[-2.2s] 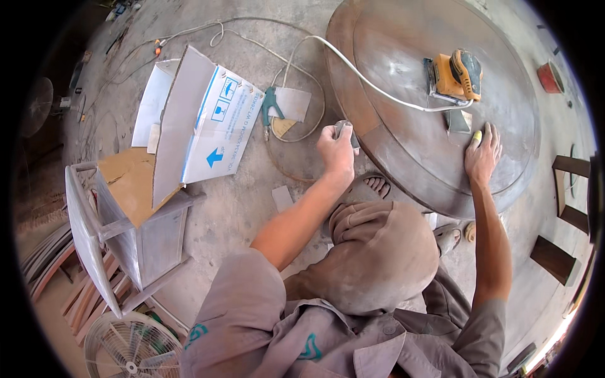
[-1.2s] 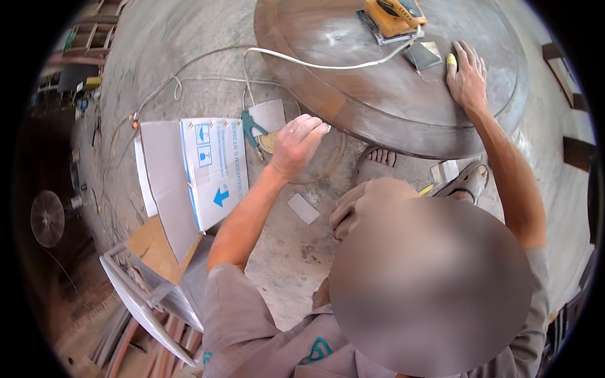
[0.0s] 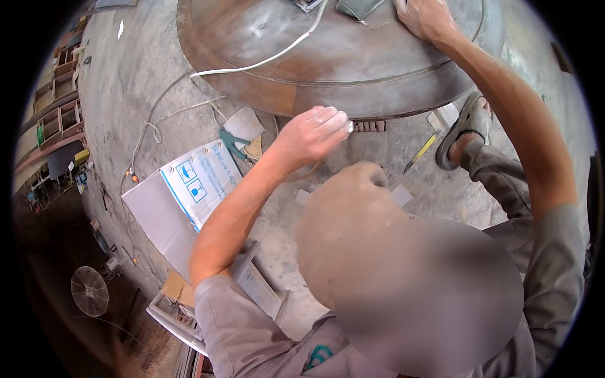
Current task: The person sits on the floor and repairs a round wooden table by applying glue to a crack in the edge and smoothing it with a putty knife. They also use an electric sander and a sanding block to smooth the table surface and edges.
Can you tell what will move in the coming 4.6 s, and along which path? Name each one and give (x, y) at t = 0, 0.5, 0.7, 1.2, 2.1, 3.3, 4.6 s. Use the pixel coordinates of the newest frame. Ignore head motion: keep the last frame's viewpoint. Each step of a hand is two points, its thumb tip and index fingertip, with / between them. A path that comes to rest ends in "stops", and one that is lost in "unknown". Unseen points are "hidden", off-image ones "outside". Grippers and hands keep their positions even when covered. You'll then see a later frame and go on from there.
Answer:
folded dark grey sandpaper: (349, 127) (307, 124) (349, 127) (385, 122) (393, 125) (330, 102) (326, 83)
left hand: (331, 137)/(340, 125) (305, 134)/(313, 122) (328, 136)/(339, 125) (369, 132)/(377, 122) (395, 126)/(400, 117) (329, 111)/(337, 99) (310, 88)/(314, 83)

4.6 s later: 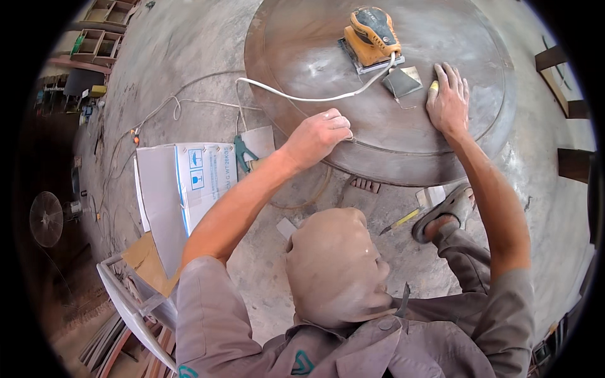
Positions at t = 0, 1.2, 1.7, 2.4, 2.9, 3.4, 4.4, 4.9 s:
folded dark grey sandpaper: (349, 138) (305, 112) (396, 46) (288, 21) (317, 180) (335, 181) (361, 142) (328, 126)
orange and black electric sander: (372, 40) (372, 40) (369, 34) (325, 8) (322, 19) stops
left hand: (335, 136)/(340, 134) (313, 104)/(318, 103) (398, 39)/(398, 36) (303, 23)/(299, 20) (319, 167)/(316, 165) (312, 170)/(318, 168) (326, 162)/(322, 157) (343, 182)/(338, 166)
right hand: (435, 85)/(440, 64) (438, 88)/(442, 66) (435, 89)/(439, 67) (440, 88)/(445, 67) (307, 199)/(318, 166) (342, 182)/(336, 171) (355, 143)/(360, 136) (317, 121)/(327, 118)

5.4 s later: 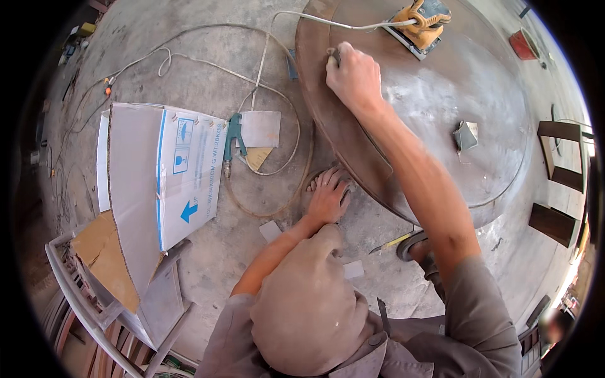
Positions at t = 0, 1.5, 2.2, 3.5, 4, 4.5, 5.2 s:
folded dark grey sandpaper: (336, 57) (456, 207) (428, 195) (352, 226) stops
white plastic glue bottle: (476, 223) (476, 223) (476, 223) (476, 223) (468, 225) (493, 244) (396, 208)
left hand: (347, 194)/(347, 183) (338, 192)/(340, 179) (337, 193)/(340, 181) (335, 189)/(339, 177) (333, 192)/(336, 183) (341, 194)/(346, 182) (340, 193)/(344, 182)
right hand: (333, 61)/(343, 61) (440, 201)/(440, 194) (432, 196)/(430, 191) (445, 242)/(448, 241) (468, 224)/(474, 224) (492, 242)/(496, 238) (398, 221)/(400, 205)

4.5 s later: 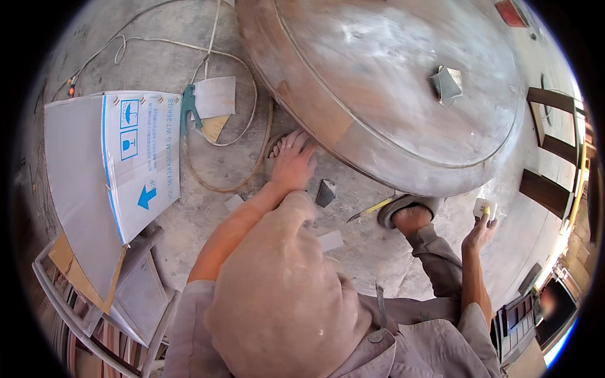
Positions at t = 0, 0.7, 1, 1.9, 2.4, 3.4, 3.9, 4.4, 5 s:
white plastic glue bottle: (485, 209) (366, 169) (359, 165) (361, 168) (356, 174) (362, 165) (361, 164) (361, 165) (439, 183)
right hand: (484, 207)/(487, 203) (372, 185)/(373, 165) (369, 177)/(365, 160) (371, 178)/(366, 165) (367, 186)/(362, 171) (369, 174)/(366, 165) (368, 173)/(365, 163) (368, 176)/(365, 165) (437, 193)/(448, 172)

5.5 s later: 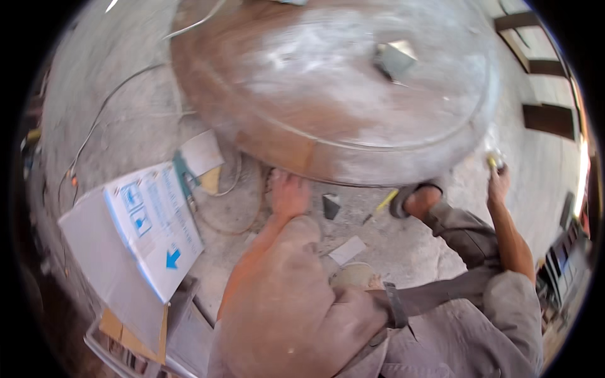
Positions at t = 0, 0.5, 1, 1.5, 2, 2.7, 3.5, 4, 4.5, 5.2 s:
folded dark grey sandpaper: (331, 206) (331, 206) (331, 206) (330, 204) (344, 218) (420, 154) (385, 134) (425, 134) (389, 161) (384, 153)
white plastic glue bottle: (494, 160) (464, 147) hidden hidden hidden hidden (472, 150) stops
right hand: (487, 159)/(490, 157) (464, 146)/(466, 146) (469, 149)/(472, 138) (334, 216)/(346, 206) (339, 235)/(337, 227) (422, 166)/(418, 171) (394, 139)/(403, 105) (421, 141)/(417, 124) (399, 172)/(386, 155) (386, 160)/(374, 140)

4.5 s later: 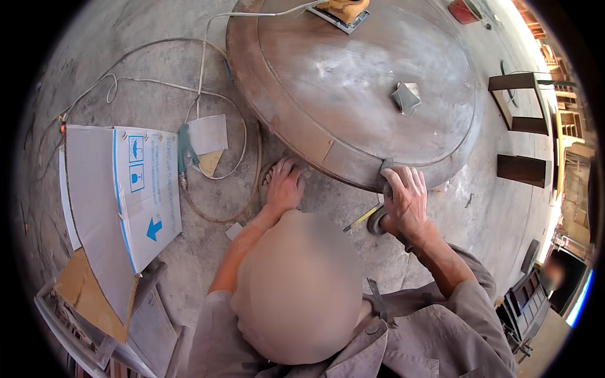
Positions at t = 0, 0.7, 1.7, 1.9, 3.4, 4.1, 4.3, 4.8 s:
folded dark grey sandpaper: (388, 174) (387, 166) (322, 168) (320, 169) hidden hidden hidden hidden
right hand: (392, 186)/(387, 168) (385, 172)/(382, 153) (337, 187)/(326, 156) (334, 185)/(326, 154) (429, 182)/(430, 184) (407, 184)/(408, 179) (403, 178)/(405, 173) (404, 172)/(405, 168)

